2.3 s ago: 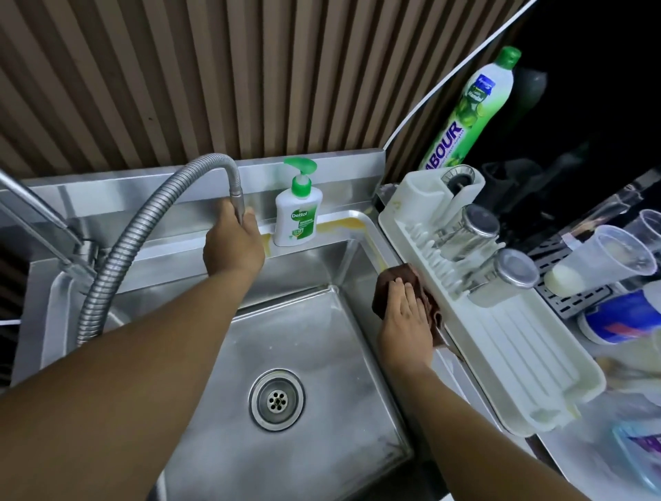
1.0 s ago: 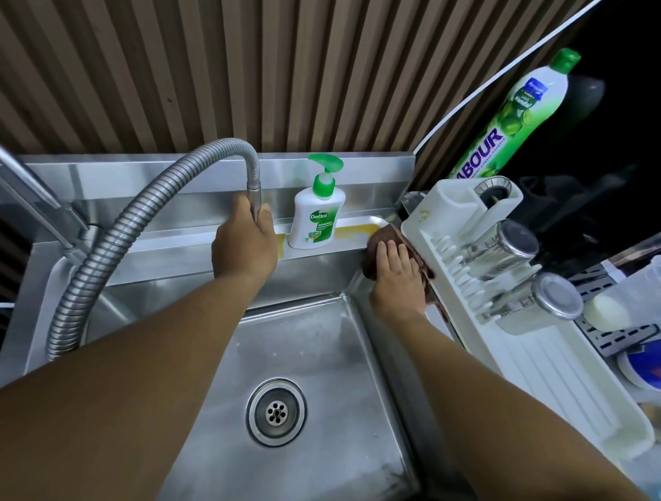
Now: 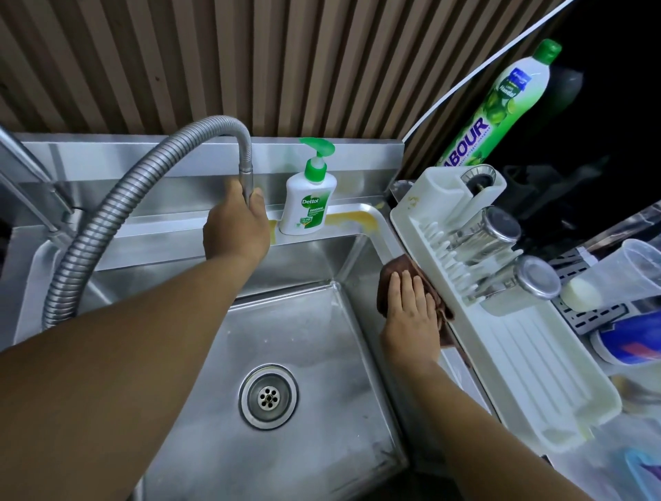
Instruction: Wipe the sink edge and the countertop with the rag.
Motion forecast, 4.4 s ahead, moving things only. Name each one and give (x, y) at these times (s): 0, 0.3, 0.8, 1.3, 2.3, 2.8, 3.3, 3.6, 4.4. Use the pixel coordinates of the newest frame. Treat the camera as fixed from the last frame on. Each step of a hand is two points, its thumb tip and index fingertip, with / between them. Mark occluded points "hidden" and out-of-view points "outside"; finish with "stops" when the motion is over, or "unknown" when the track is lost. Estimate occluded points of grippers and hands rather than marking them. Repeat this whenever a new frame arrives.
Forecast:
brown rag: (407, 288) (386, 249) (383, 268) (376, 268) (406, 323) (447, 376) (453, 380) (416, 304) (403, 274)
right hand: (396, 324)/(400, 282) (370, 275)/(377, 237) (370, 296)/(365, 270) (368, 293)/(359, 269) (430, 391)/(432, 382) (447, 438)/(433, 381) (432, 418)/(441, 364) (395, 330)/(408, 290) (380, 300)/(392, 262)

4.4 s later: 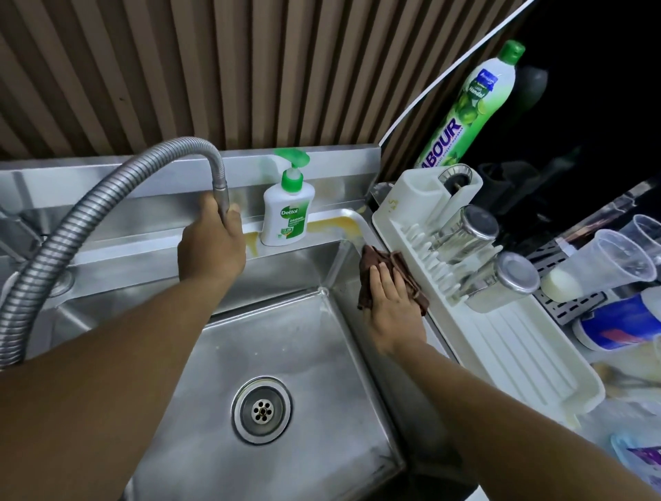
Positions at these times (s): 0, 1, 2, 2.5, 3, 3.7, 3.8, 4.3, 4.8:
brown rag: (387, 277) (379, 264) (362, 294) (387, 332) (403, 391) (369, 310) (360, 267) (371, 313) (402, 307)
right hand: (367, 304)/(376, 265) (363, 289)/(372, 255) (390, 335)/(388, 327) (410, 382)/(408, 365) (428, 423)/(415, 407) (390, 345)/(378, 325) (360, 293)/(350, 271) (388, 340)/(395, 336) (399, 351)/(400, 308)

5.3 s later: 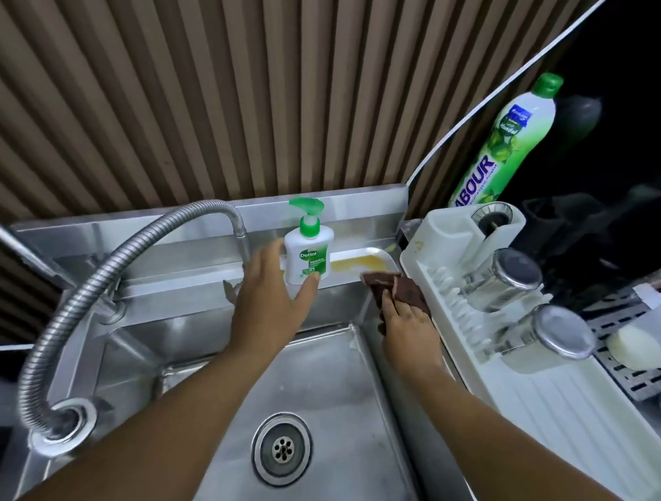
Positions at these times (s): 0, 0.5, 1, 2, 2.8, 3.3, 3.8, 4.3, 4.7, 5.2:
brown rag: (393, 293) (390, 285) (335, 187) (347, 203) (289, 252) (318, 265) (348, 258) (376, 256) (379, 248) (345, 256)
white and green Dettol soap pump bottle: (308, 251) (298, 256) (227, 292) (217, 286) (215, 285) (212, 286) (217, 293) (222, 297) (224, 296) (224, 290)
left hand: (315, 276)/(286, 243) (313, 259)/(296, 238) (243, 297)/(224, 277) (230, 289)/(211, 270) (227, 285)/(206, 265) (226, 287)/(206, 268) (229, 293)/(211, 270) (233, 298)/(217, 275) (236, 299)/(222, 277) (235, 295)/(221, 271)
right hand: (386, 337)/(392, 296) (384, 310)/(378, 291) (299, 186)/(311, 164) (327, 203)/(352, 175) (283, 284)/(264, 244) (307, 274)/(308, 273) (318, 270)/(335, 246) (339, 257)/(371, 244) (345, 254)/(379, 247) (313, 273)/(334, 257)

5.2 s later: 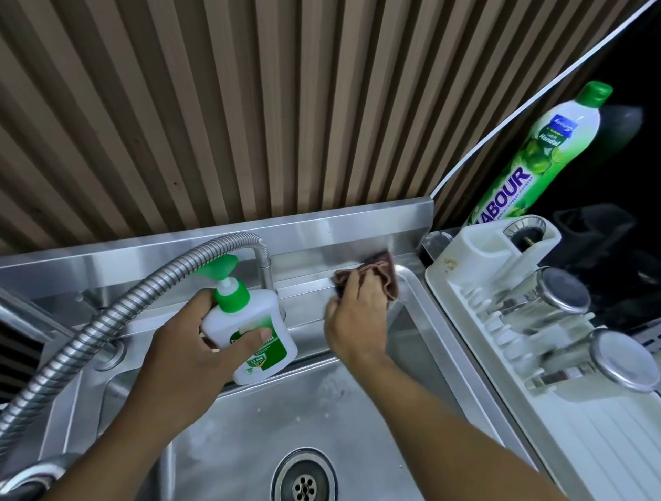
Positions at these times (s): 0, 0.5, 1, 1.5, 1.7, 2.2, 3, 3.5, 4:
brown rag: (369, 278) (406, 256) (404, 259) (405, 259) (404, 259) (405, 259) (397, 261) (335, 279) (391, 267)
white and green Dettol soap pump bottle: (249, 332) (250, 339) (250, 336) (251, 336) (250, 337) (250, 339) (251, 338) (232, 341) (235, 347)
left hand: (263, 338)/(246, 310) (264, 345)/(249, 319) (265, 342)/(249, 313) (265, 341)/(249, 313) (264, 342)/(249, 317) (265, 346)/(249, 317) (267, 344)/(249, 315) (252, 338)/(228, 315) (250, 343)/(228, 320)
right hand: (336, 298)/(355, 279) (380, 259)/(401, 256) (376, 263)/(394, 262) (380, 268)/(393, 270) (377, 265)/(387, 268) (378, 261)/(413, 253) (374, 262)/(413, 253) (306, 296)/(333, 273) (362, 266)/(406, 260)

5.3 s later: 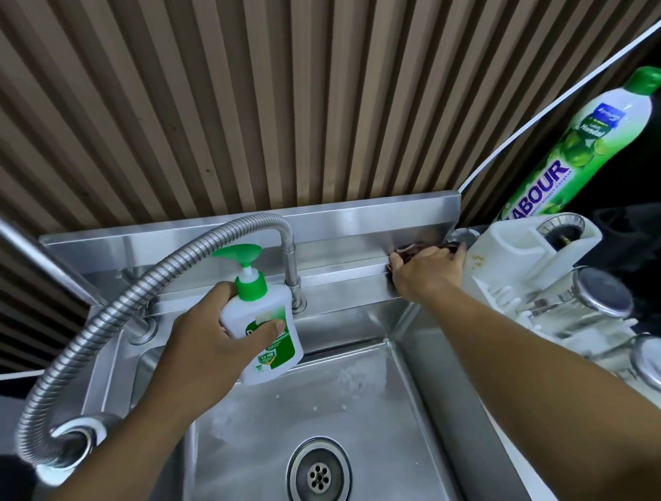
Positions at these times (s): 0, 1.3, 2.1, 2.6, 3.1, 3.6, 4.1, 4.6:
brown rag: (421, 256) (425, 257) (417, 261) (384, 264) (360, 300) (353, 320) (377, 324) (442, 267)
left hand: (276, 328)/(256, 306) (280, 328)/(263, 303) (282, 330)/(264, 307) (280, 330)/(260, 308) (281, 332)/(264, 308) (279, 331)/(261, 309) (278, 330)/(262, 306) (290, 328)/(273, 304)
right hand: (397, 254)/(438, 256) (403, 259)/(438, 256) (397, 261)/(430, 252) (362, 269)/(396, 257) (345, 324)/(368, 293) (364, 320)/(374, 314) (394, 307)/(381, 301) (455, 256)/(455, 253)

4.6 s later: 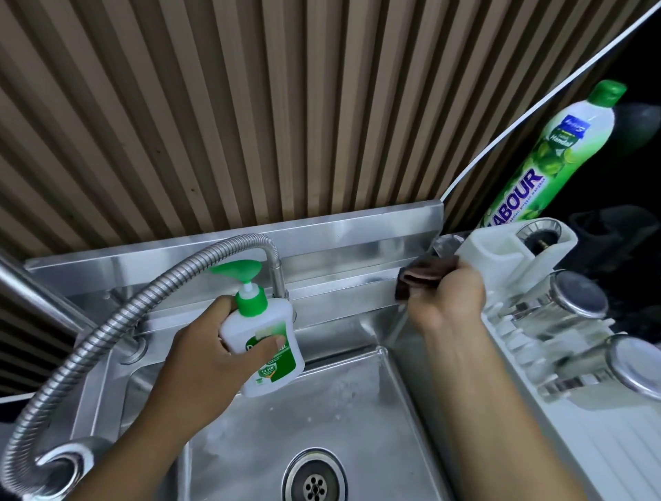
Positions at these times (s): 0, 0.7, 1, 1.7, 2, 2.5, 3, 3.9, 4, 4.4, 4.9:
brown rag: (424, 276) (371, 249) (300, 211) (323, 284) (414, 267) (454, 347) (451, 337) (430, 332) (438, 344) (489, 448) outside
white and green Dettol soap pump bottle: (261, 342) (258, 344) (249, 348) (247, 347) (267, 344) (349, 282) (355, 271) stops
left hand: (276, 342)/(259, 319) (275, 347)/(254, 327) (268, 352)/(250, 323) (263, 349)/(244, 321) (282, 348)/(263, 326) (366, 287)/(346, 265) (367, 283)/(344, 249) (434, 344)/(432, 328) (444, 360)/(440, 344) (504, 458)/(505, 460) outside
right hand: (437, 264)/(437, 262) (371, 249)/(365, 245) (297, 259)/(287, 224) (323, 312)/(316, 296) (401, 286)/(422, 267) (452, 396)/(472, 392) (453, 358)/(443, 338) (445, 365)/(433, 323) (454, 377)/(438, 333) (530, 464)/(506, 446) outside

